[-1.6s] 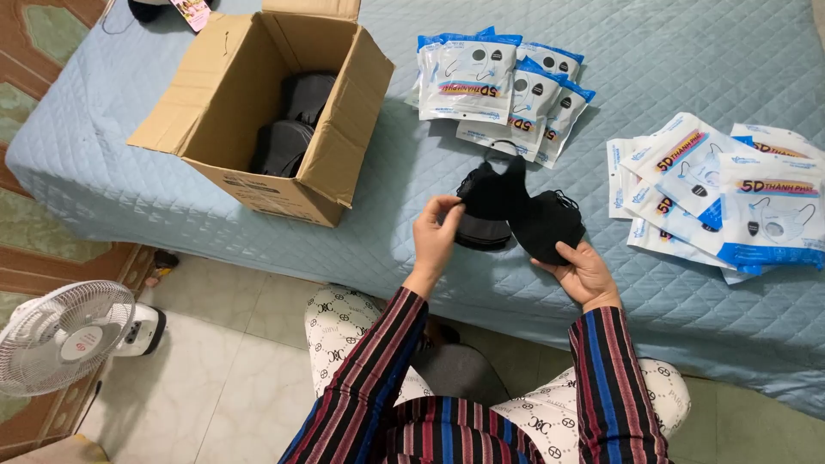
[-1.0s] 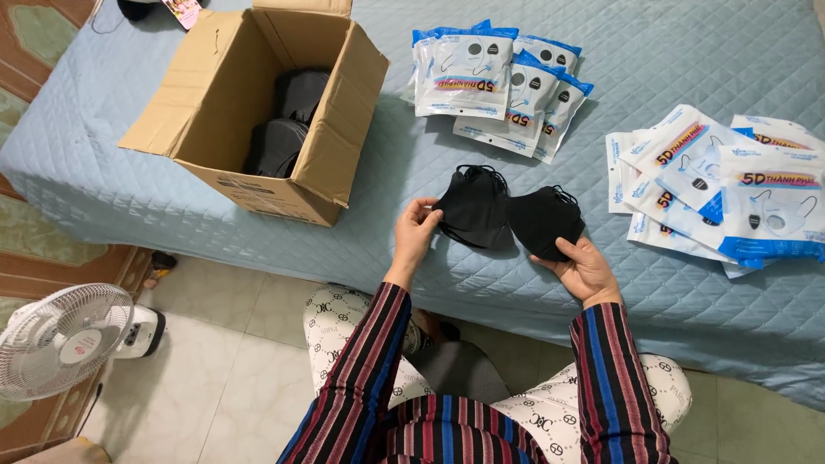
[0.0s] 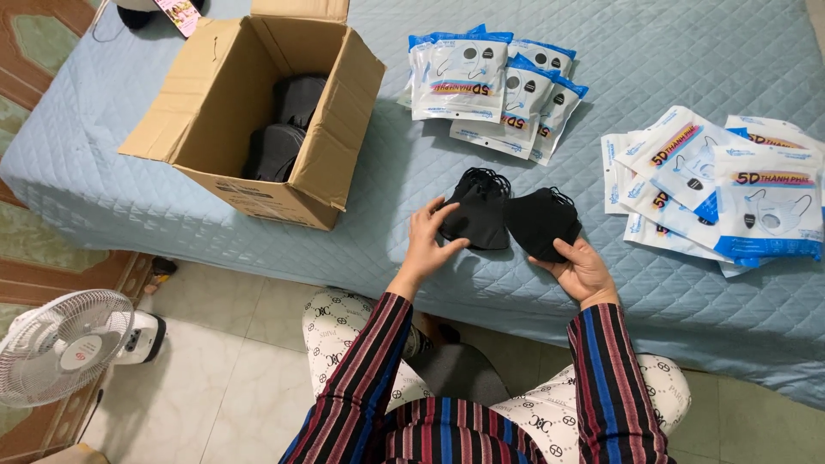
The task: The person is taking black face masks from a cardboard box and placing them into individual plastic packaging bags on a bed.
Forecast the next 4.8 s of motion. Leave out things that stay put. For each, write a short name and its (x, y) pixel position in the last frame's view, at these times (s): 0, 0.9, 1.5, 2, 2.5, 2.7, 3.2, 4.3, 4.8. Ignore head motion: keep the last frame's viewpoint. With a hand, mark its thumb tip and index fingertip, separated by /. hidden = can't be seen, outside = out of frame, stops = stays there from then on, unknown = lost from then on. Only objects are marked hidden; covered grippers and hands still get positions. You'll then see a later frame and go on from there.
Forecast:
left hand: (472, 243)/(457, 203) (479, 246)/(456, 199) (512, 230)/(505, 194) (492, 214)/(492, 209) (446, 212)/(445, 208) (448, 216)/(444, 209) (492, 216)/(489, 195) (512, 232)/(508, 221) (511, 233)/(503, 204)
right hand: (556, 239)/(548, 219) (555, 240)/(546, 218) (550, 244)/(545, 223) (554, 242)/(546, 222) (566, 236)/(557, 220) (575, 230)/(561, 216) (565, 229)/(552, 231) (560, 229)/(553, 237) (558, 235)/(547, 228)

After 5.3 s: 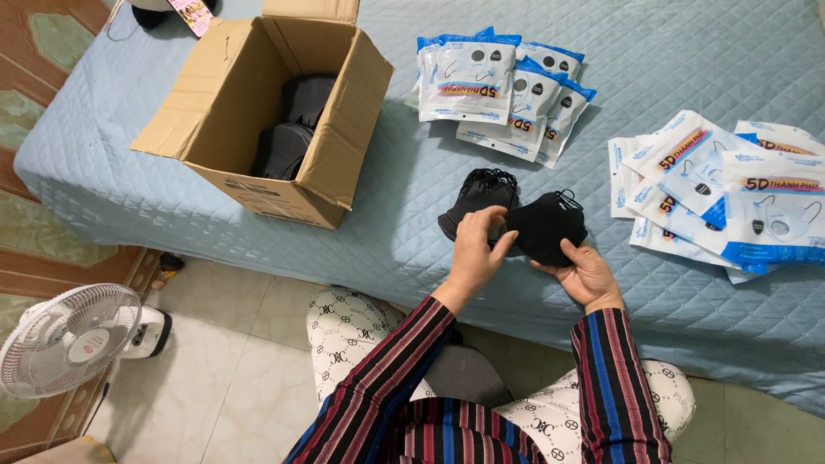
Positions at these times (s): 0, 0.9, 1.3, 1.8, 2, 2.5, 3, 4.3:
left hand: (515, 232)/(504, 212) (515, 233)/(508, 213) (506, 226)/(499, 201) (509, 228)/(506, 227) (512, 230)/(506, 208) (494, 218)/(489, 214) (450, 216)/(446, 213) (502, 227)/(500, 221)
right hand: (563, 237)/(550, 229) (563, 239)/(552, 226) (561, 239)/(553, 223) (562, 240)/(553, 224) (561, 240)/(552, 223) (566, 237)/(557, 222) (581, 232)/(566, 218) (573, 233)/(556, 223)

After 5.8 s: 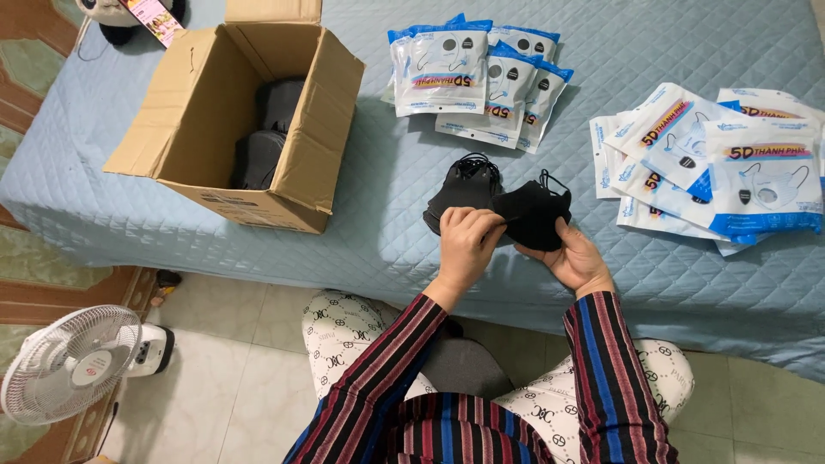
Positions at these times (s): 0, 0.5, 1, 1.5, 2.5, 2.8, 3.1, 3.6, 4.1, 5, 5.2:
left hand: (505, 225)/(503, 218) (478, 213)/(477, 212) (436, 210)/(430, 214) (485, 210)/(480, 186) (456, 200)/(453, 199) (433, 204)/(430, 206) (435, 208)/(419, 199) (493, 215)/(483, 188) (511, 223)/(505, 204) (440, 206)/(436, 197) (437, 208)/(431, 195)

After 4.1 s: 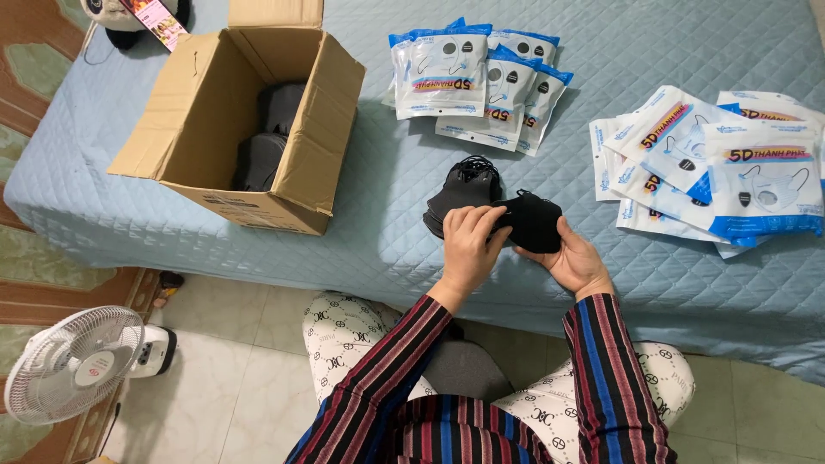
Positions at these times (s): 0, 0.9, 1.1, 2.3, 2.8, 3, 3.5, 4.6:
stack of black face masks: (467, 193) (467, 193) (467, 193) (467, 193) (467, 193) (450, 205) (437, 218) (452, 210)
bunch of black face masks: (532, 223) (532, 220) (531, 220) (504, 209) hidden hidden hidden hidden
left hand: (510, 225)/(504, 206) (440, 209)/(436, 200) (437, 210)/(431, 197) (474, 211)/(478, 204) (446, 202)/(430, 197) (459, 206)/(439, 203) (460, 218)/(445, 211) (451, 220)/(407, 183)
right hand: (562, 215)/(534, 208) (566, 215)/(540, 209) (566, 214)/(541, 208) (560, 219)/(532, 214) (548, 218)/(531, 205) (527, 214)/(515, 208) (486, 234)/(496, 207) (483, 217)/(492, 199)

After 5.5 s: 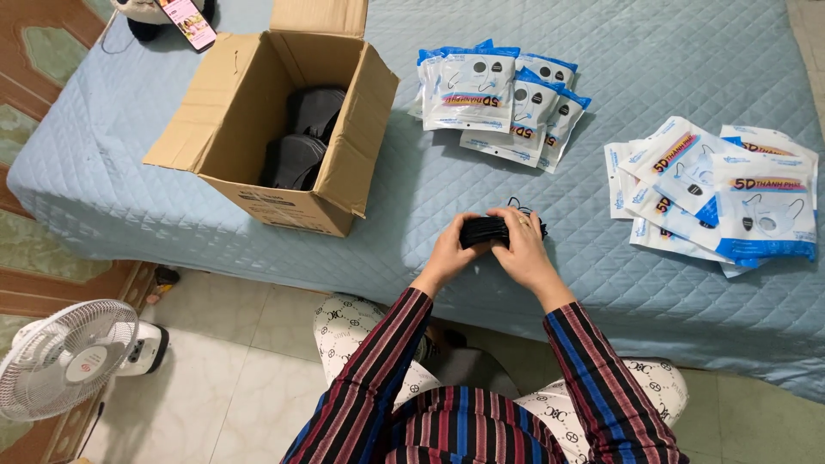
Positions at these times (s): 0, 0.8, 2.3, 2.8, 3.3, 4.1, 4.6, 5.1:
stack of black face masks: (487, 231) (473, 222) (463, 223) (463, 224) (475, 231) (490, 240) (498, 254) (492, 263)
white and blue plastic mask bag: (764, 209) (764, 209) (556, 221) (562, 223) (562, 221) (557, 220) (563, 219) (545, 217)
left hand: (491, 245)/(479, 216) (482, 228)/(472, 217) (471, 224)/(457, 210) (472, 225)/(457, 210) (481, 224)/(466, 215) (489, 235)/(477, 220) (506, 250)/(497, 228) (507, 242)/(495, 219)
right hand: (492, 242)/(488, 212) (520, 222)/(533, 206) (513, 234)/(533, 217) (523, 223)/(527, 224) (519, 234)/(527, 230) (518, 235)/(523, 237) (525, 239)/(525, 245) (516, 242)/(519, 249)

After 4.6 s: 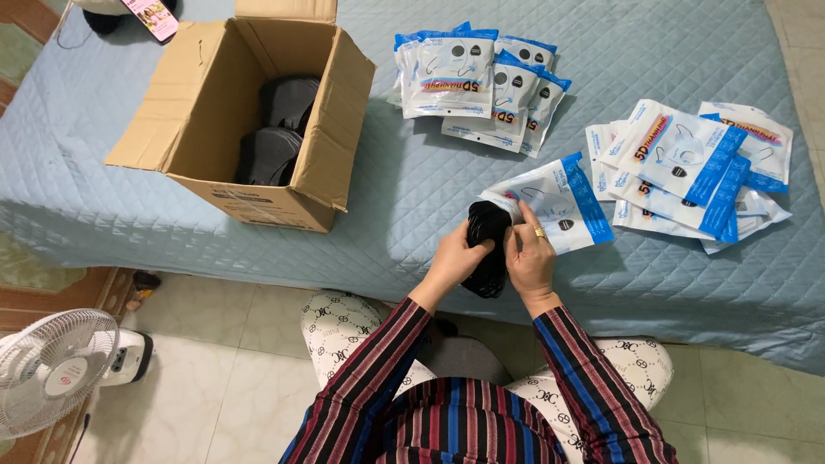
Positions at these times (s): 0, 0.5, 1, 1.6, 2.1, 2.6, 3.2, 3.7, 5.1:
stack of black face masks: (487, 245) (481, 255) (473, 264) (471, 263) (481, 251) hidden hidden hidden hidden
white and blue plastic mask bag: (550, 206) (533, 205) (526, 218) (524, 222) (525, 217) (496, 227) (532, 153) (551, 114) (545, 112)
left hand: (495, 240)/(485, 218) (496, 233)/(482, 209) (492, 221)/(486, 219) (474, 226)/(472, 232) (487, 238)/(489, 221) (484, 232)/(486, 223) (517, 180)/(518, 166) (538, 157)/(539, 138) (496, 160)/(489, 121)
right hand: (513, 228)/(514, 234) (504, 232)/(508, 239) (493, 239)/(494, 244) (484, 241)/(488, 244) (492, 234)/(495, 238) (513, 229)/(510, 222) (545, 227)/(559, 207) stops

